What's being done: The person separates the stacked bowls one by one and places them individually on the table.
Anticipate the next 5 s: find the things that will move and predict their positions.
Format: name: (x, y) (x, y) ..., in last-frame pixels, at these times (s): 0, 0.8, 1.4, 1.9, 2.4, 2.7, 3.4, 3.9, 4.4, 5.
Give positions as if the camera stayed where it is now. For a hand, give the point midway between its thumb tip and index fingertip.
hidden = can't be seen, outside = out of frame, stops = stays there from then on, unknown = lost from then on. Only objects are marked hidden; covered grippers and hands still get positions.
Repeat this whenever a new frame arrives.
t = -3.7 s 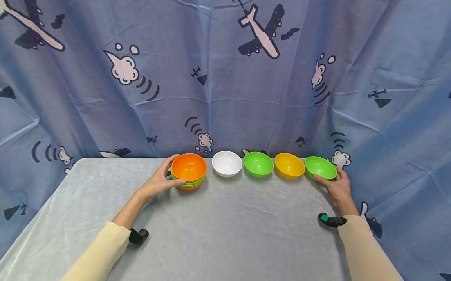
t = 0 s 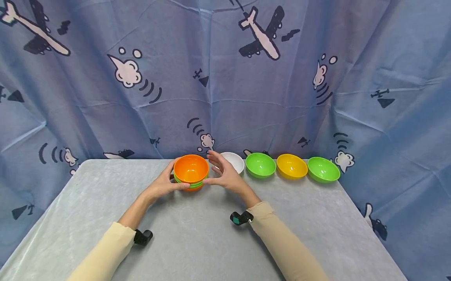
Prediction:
orange plastic bowl: (191, 169) (191, 168) (191, 168) (196, 160) (214, 155) (227, 157) (237, 182) (234, 192) stops
right hand: (214, 166) (204, 168) (204, 166) (210, 159) (226, 154) (240, 156) (250, 181) (247, 190) (246, 191) (260, 184)

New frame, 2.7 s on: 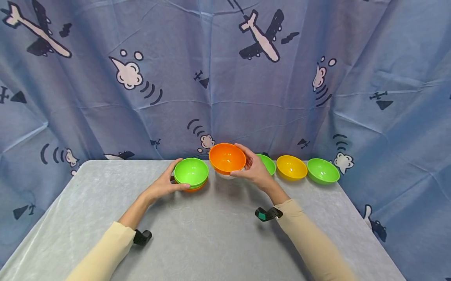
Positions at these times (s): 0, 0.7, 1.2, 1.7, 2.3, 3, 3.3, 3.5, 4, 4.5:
orange plastic bowl: (227, 158) (237, 183) (234, 192) stops
right hand: (240, 158) (250, 182) (247, 191) (246, 192) (260, 185) (257, 163) (246, 158) (236, 156) (214, 162) (209, 166)

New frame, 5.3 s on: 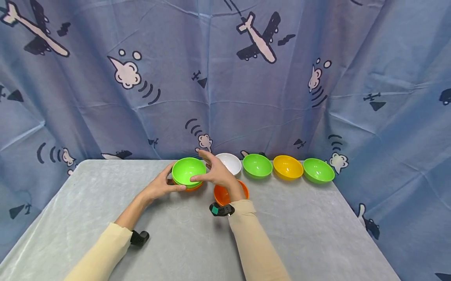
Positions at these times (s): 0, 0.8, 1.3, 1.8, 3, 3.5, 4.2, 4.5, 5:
green plastic bowl: (189, 172) (188, 172) (189, 171) (189, 162) (223, 159) (248, 163) (267, 171) (272, 178) (269, 190)
right hand: (202, 163) (200, 171) (200, 170) (202, 161) (235, 158) (259, 162) (278, 171) (283, 177) (281, 188)

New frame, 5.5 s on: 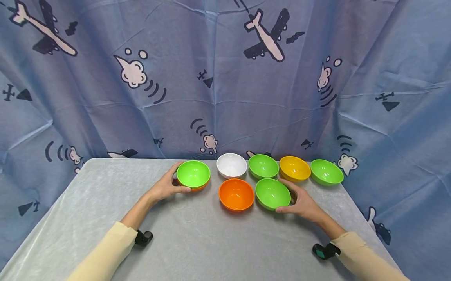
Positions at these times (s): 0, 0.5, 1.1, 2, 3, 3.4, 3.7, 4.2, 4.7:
right hand: (284, 193) (288, 192) (297, 166) (242, 155) (207, 166) (204, 168) (204, 169) stops

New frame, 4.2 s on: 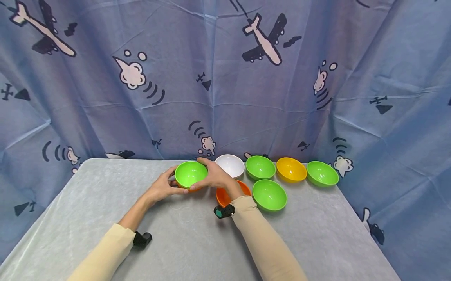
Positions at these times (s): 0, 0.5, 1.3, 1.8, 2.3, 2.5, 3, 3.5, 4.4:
green plastic bowl: (191, 175) (191, 175) (190, 169) (195, 164) (208, 161) (216, 160) (244, 162) (269, 168) (309, 186)
right hand: (201, 172) (202, 174) (201, 167) (206, 162) (218, 159) (226, 159) (254, 160) (278, 167) (318, 185)

